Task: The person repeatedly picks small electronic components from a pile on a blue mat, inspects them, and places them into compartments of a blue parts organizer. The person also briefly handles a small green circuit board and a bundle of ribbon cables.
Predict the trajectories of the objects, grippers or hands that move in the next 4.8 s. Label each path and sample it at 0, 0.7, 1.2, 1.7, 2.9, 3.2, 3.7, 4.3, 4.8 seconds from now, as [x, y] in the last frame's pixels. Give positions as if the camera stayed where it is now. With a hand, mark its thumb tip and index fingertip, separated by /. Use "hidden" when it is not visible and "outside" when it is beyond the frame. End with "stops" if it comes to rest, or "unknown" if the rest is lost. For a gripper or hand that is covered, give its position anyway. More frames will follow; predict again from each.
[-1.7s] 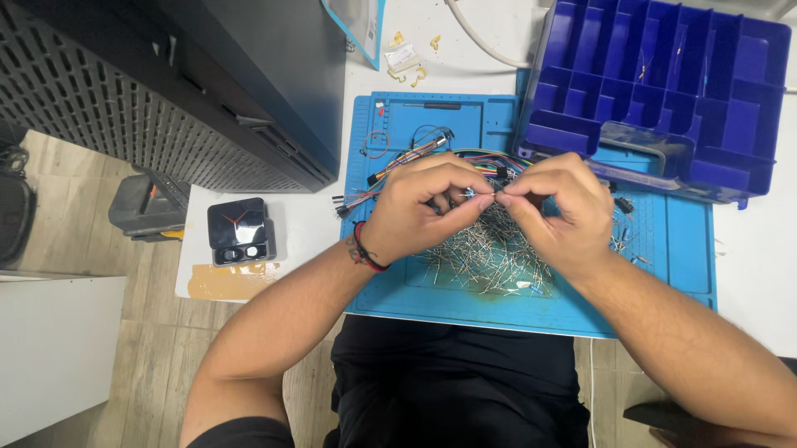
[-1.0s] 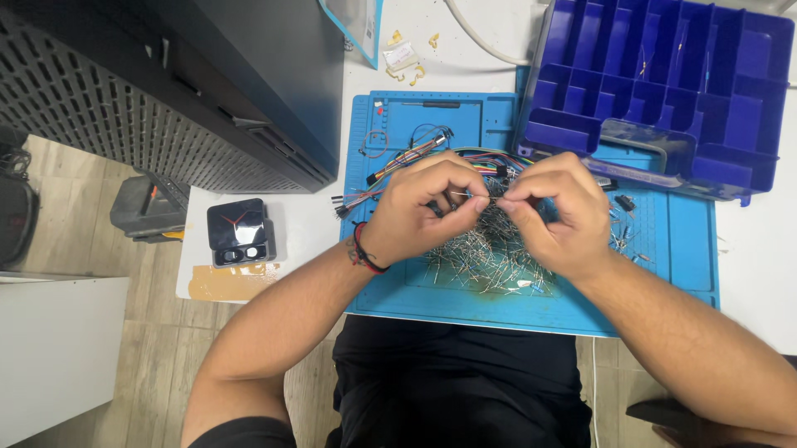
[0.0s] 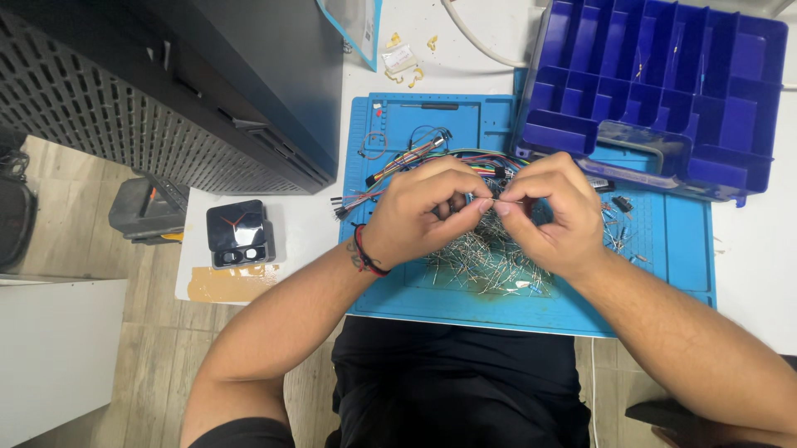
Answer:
small resistor with thin leads: [494, 200] [483, 180] [493, 190] [497, 193] [677, 52] stops
left hand: [483, 198]/[488, 199] [477, 181]/[480, 178] [485, 193]/[491, 186] [487, 190]/[493, 188] [472, 172]/[473, 169] [476, 180]/[439, 204] [428, 166]/[438, 202] [387, 139]/[432, 186] [399, 142]/[417, 204]
right hand: [499, 196]/[502, 195] [561, 155]/[559, 148] [499, 190]/[499, 186] [501, 191]/[503, 189] [686, 54]/[713, 76] [694, 50]/[703, 79] [651, 127]/[569, 167] [568, 170]/[497, 212] [547, 222]/[473, 222]

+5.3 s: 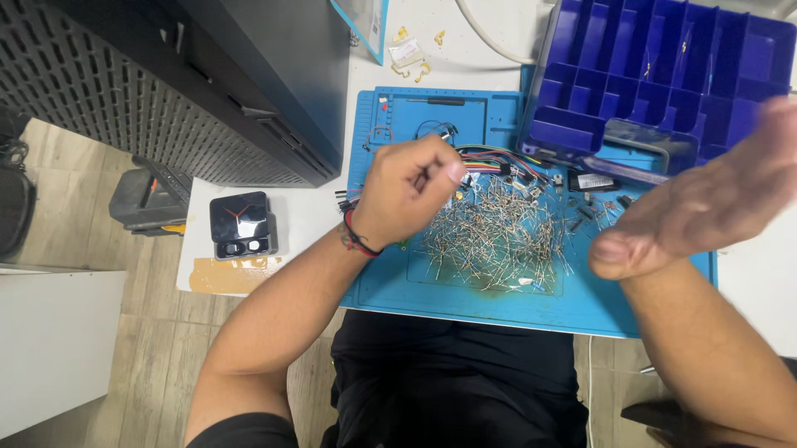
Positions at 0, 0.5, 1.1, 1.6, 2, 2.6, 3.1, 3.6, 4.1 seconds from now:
left hand: [457, 165]/[450, 181] [440, 200]/[444, 184] [433, 207]/[436, 181] [435, 205]/[432, 194] [428, 159]/[436, 178] [432, 184]/[430, 176] [439, 190]/[439, 182] [445, 186]/[441, 179] [457, 189]/[456, 177]
right hand: [612, 254]/[786, 186] [469, 230]/[463, 212] [459, 202]/[459, 185] [458, 205]/[460, 190] [485, 213]/[488, 160] [460, 202]/[459, 190] [459, 199]/[462, 176] [463, 200]/[464, 178] [482, 185]/[477, 179]

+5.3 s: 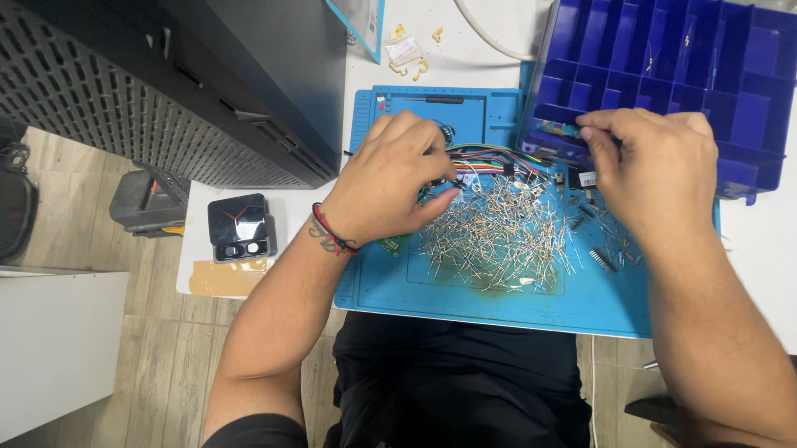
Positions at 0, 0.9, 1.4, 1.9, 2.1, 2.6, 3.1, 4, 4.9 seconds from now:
small blue circuit module: hidden [491, 185] [597, 102] [631, 85] [626, 88] [611, 102] stops
white wire: hidden hidden hidden hidden hidden hidden [467, 169] [471, 166] [528, 146]
left hand: [455, 195]/[441, 177] [485, 190]/[478, 188] [490, 186]/[485, 171] [486, 183]/[480, 174] [485, 182]/[476, 175] [430, 162]/[469, 161] [407, 162]/[444, 116] [429, 181]/[426, 173] [438, 172]/[426, 162]
right hand: [589, 128]/[584, 127] [496, 194]/[497, 192] [626, 114]/[614, 116] [660, 96]/[655, 95] [651, 89]/[646, 87] [691, 103]/[660, 75] [619, 131]/[597, 119] [479, 197]/[485, 194] [625, 170]/[631, 164]

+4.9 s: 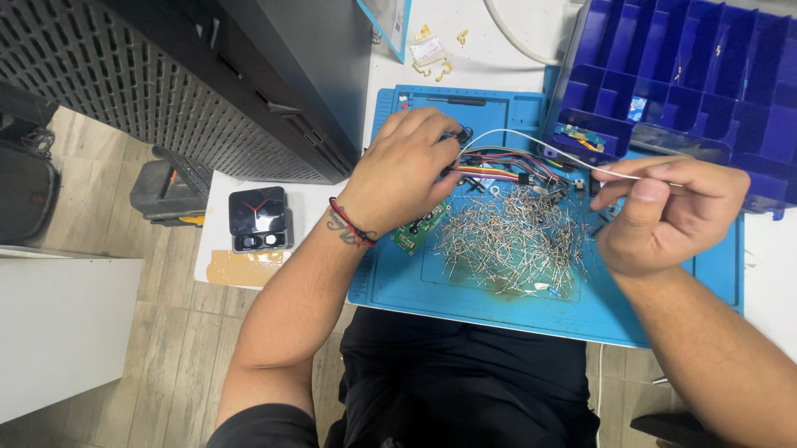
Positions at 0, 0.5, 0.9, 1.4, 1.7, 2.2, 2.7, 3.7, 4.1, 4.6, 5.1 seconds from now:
white wire: [554, 148] [543, 90] [545, 138] [551, 127] [546, 139] [589, 169] [597, 159] [569, 161] [608, 169] [623, 164] [509, 172]
left hand: [458, 173]/[447, 162] [449, 133]/[479, 135] [475, 178]/[498, 187] [504, 246]/[509, 189] [393, 165]/[497, 122] [424, 141]/[596, 123] [445, 148]/[610, 111] [459, 148]/[604, 111] [547, 165]/[565, 154] [523, 173]/[537, 159] [510, 195]/[529, 176]
right hand: [652, 177]/[657, 171] [632, 168]/[641, 165] [588, 153]/[614, 164] [586, 141]/[603, 154] [547, 185]/[569, 185] [518, 223]/[524, 221] [515, 223]/[530, 225] [499, 239]/[514, 248] [642, 254]/[615, 241] [686, 223]/[652, 218] [528, 218]/[558, 230]

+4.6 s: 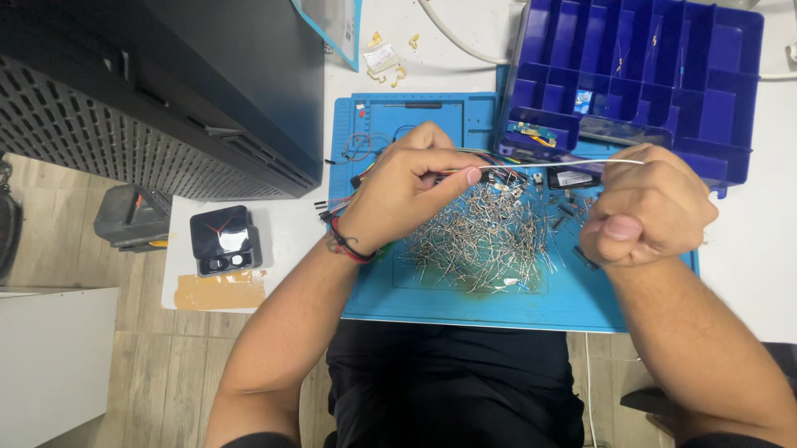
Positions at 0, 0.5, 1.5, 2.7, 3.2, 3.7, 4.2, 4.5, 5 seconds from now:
white wire: [560, 163] [454, 179] [513, 189] [504, 199] [486, 184] [491, 174] [489, 169] [491, 166] [488, 175]
left hand: [475, 176]/[488, 161] [459, 201]/[475, 181] [485, 210]/[497, 212] [494, 198]/[511, 199] [479, 188]/[493, 190] [481, 182]/[483, 166] [482, 172]/[484, 159] stops
right hand: [624, 216]/[599, 211] [483, 221]/[515, 229] [575, 146]/[581, 134] [521, 154]/[520, 151] [504, 173]/[483, 171] [499, 172]/[492, 161] [502, 160]/[496, 160] [504, 172]/[508, 160] [492, 187]/[495, 165]

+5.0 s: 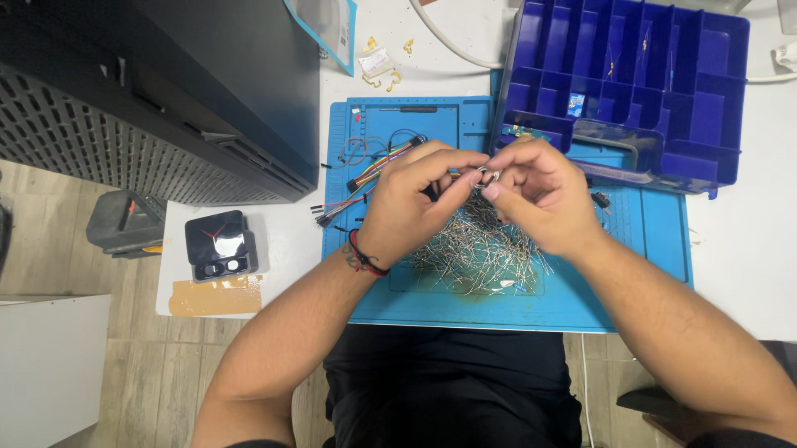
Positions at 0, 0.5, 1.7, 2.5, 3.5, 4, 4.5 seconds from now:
white wire: [486, 178] [501, 163] [542, 104] [545, 97] [544, 104] stops
tiny electronic component: hidden hidden hidden hidden hidden [440, 233] [458, 204]
left hand: [476, 174]/[486, 160] [473, 171]/[481, 140] [450, 152]/[454, 134] [449, 150]/[451, 129] [424, 134]/[430, 116] [427, 134]/[433, 117] [454, 157]/[459, 138]
right hand: [488, 189]/[492, 168] [515, 152]/[513, 145] [572, 101]/[545, 88] [538, 104]/[556, 113] [451, 237]/[459, 232] [445, 237]/[455, 232] [460, 206]/[460, 206]

